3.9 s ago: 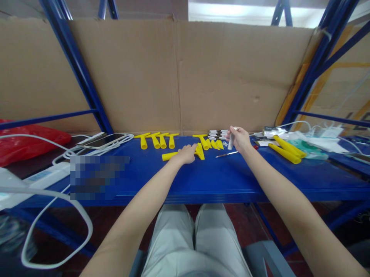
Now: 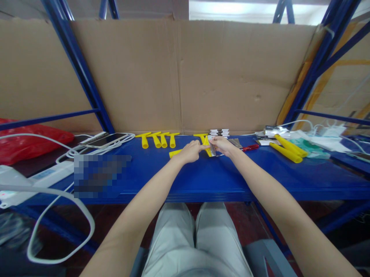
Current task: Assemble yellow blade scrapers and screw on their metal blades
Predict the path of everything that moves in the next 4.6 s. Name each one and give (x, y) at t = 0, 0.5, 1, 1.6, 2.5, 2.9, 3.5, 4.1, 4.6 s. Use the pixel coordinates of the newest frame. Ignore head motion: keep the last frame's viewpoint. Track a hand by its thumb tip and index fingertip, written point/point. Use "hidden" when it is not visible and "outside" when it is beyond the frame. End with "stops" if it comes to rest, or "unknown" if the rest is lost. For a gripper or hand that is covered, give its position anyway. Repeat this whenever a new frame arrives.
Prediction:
metal scraper blade: (212, 147) (212, 146) (211, 145) (212, 146) (201, 133) (203, 134) (209, 141) (213, 144) (204, 143)
left hand: (196, 150)/(209, 146) (196, 149)/(209, 144) (196, 150)/(209, 145) (198, 150)/(210, 146) (195, 144)/(202, 137) (198, 143)/(204, 135) (201, 147)/(208, 140) (204, 150)/(213, 145) (198, 150)/(204, 145)
right hand: (206, 140)/(210, 142) (207, 138)/(211, 140) (206, 137)/(210, 138) (206, 137)/(210, 139) (202, 139)/(204, 142) (205, 137)/(208, 140) (207, 137)/(207, 140) (206, 138)/(210, 140) (219, 136)/(217, 139)

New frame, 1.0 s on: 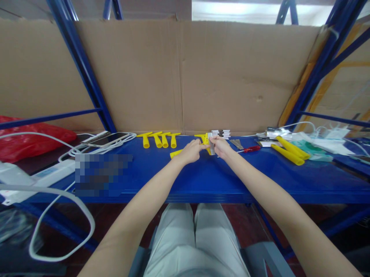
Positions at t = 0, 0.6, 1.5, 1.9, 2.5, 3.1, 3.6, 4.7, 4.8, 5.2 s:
metal scraper blade: (212, 146) (213, 147) (203, 133) (204, 135) (210, 142) (214, 145) (205, 144) (201, 146) stops
left hand: (197, 150)/(210, 145) (198, 151)/(211, 147) (196, 144)/(203, 137) (198, 143)/(205, 136) (202, 148)/(209, 141) (205, 151)/(214, 145) (199, 151)/(205, 145) (195, 151)/(201, 146) stops
right hand: (207, 137)/(211, 139) (207, 138)/(211, 139) (203, 139)/(205, 143) (206, 137)/(209, 141) (208, 137)/(208, 140) (207, 139)/(211, 141) (220, 137)/(218, 140) (224, 147)/(225, 144) (224, 147)/(225, 144) (229, 142)/(230, 140)

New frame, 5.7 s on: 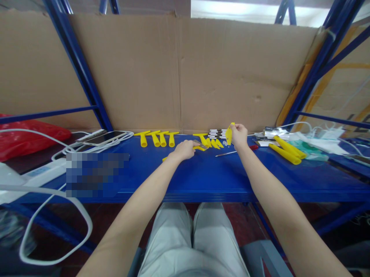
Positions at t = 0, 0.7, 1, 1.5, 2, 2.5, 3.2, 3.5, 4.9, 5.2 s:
metal scraper blade: (200, 144) (201, 145) (202, 145) hidden hidden hidden hidden hidden (212, 150) (213, 152)
yellow plastic clamp plate: (230, 135) (213, 144) (213, 141) (207, 144) (206, 146) (207, 147) (211, 149) (205, 145) (209, 151) (210, 153)
left hand: (194, 150)/(200, 144) (195, 151)/(200, 145) (195, 151)/(201, 145) (198, 154)/(200, 138) (200, 155)/(200, 138) (199, 152)/(206, 147) (205, 152)/(213, 147) (200, 148)/(205, 143) (203, 155)/(208, 149) (204, 155)/(209, 150)
right hand: (230, 123)/(229, 126) (211, 143)/(208, 140) (211, 138)/(210, 138) (204, 141)/(211, 142) (202, 143)/(209, 145) (206, 143)/(211, 143) (208, 143)/(210, 143) (222, 141)/(220, 140) (223, 148)/(221, 148) (223, 150)/(222, 151)

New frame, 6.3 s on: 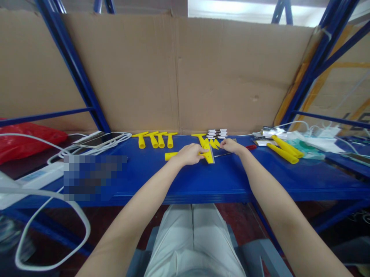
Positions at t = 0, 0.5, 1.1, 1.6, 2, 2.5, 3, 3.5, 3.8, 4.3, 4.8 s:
yellow scraper handle: (189, 155) (189, 156) (189, 156) (188, 155) (188, 155) (188, 155) (184, 151) (182, 152) (182, 151) (182, 145) (181, 152)
metal scraper blade: (212, 153) (212, 155) (213, 156) (212, 155) (212, 154) (211, 154) hidden hidden hidden (197, 131) (192, 129)
yellow plastic clamp plate: (209, 154) (209, 155) (209, 156) (208, 155) (208, 153) (207, 154) (204, 145) (202, 145) (202, 142) (195, 134) (191, 133)
left hand: (203, 157)/(207, 151) (203, 157)/(208, 152) (203, 158)/(208, 153) (203, 155)/(207, 151) (202, 154)/(206, 149) (202, 154)/(206, 150) (197, 147)/(201, 139) (193, 148)/(198, 141) (196, 147)/(200, 142) (195, 141)/(192, 144) (198, 139)/(191, 139)
right hand: (221, 147)/(220, 150) (209, 146)/(207, 148) (207, 146)/(206, 149) (207, 145)/(204, 147) (206, 145)/(202, 146) (204, 144)/(204, 141) (201, 143)/(199, 143) (200, 143)/(199, 143) (202, 137)/(201, 140) (232, 142)/(228, 141) (227, 147)/(227, 147)

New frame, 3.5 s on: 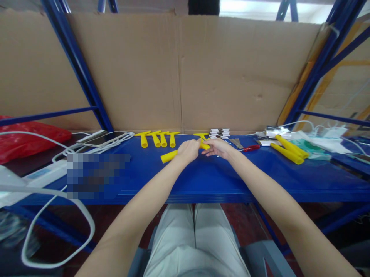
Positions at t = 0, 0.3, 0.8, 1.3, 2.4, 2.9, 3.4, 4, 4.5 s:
yellow scraper handle: (184, 152) (184, 151) (184, 144) (183, 151) (187, 157) (187, 158) (188, 157) (187, 156) (186, 153)
yellow plastic clamp plate: (204, 144) (205, 141) (197, 134) (194, 132) (194, 137) (196, 138) (198, 139) (199, 138) (199, 136)
left hand: (195, 147)/(200, 141) (198, 146)/(202, 142) (198, 140)/(194, 143) (200, 138)/(193, 138) (201, 141)/(202, 141) (202, 143)/(202, 143) stops
right hand: (202, 142)/(201, 142) (205, 136)/(203, 139) (235, 142)/(231, 141) (229, 146)/(229, 147) (202, 138)/(205, 140) (202, 142)/(205, 141) (200, 143)/(204, 142) (201, 144)/(206, 143) (201, 142)/(203, 143)

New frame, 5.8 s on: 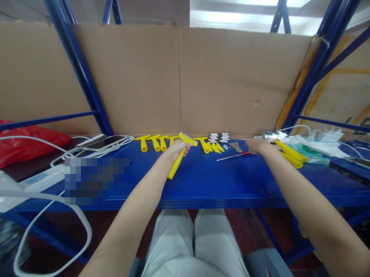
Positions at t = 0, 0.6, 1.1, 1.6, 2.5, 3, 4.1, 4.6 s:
red-handled screwdriver: (239, 155) (238, 156) (227, 148) (226, 148) (221, 149) (218, 154) (214, 155) (214, 155)
left hand: (194, 146)/(189, 144) (190, 145)/(189, 145) (192, 147)/(190, 147) (193, 147)/(191, 148) (190, 149)/(189, 149) (188, 151)/(188, 151) (185, 150)/(185, 152) (185, 148)/(184, 148)
right hand: (251, 149)/(245, 149) (246, 156)/(243, 154) (235, 149)/(232, 148) (234, 150)/(231, 149) (230, 150)/(228, 149) (224, 156)/(225, 154) (220, 158)/(221, 156) (220, 158)/(222, 156)

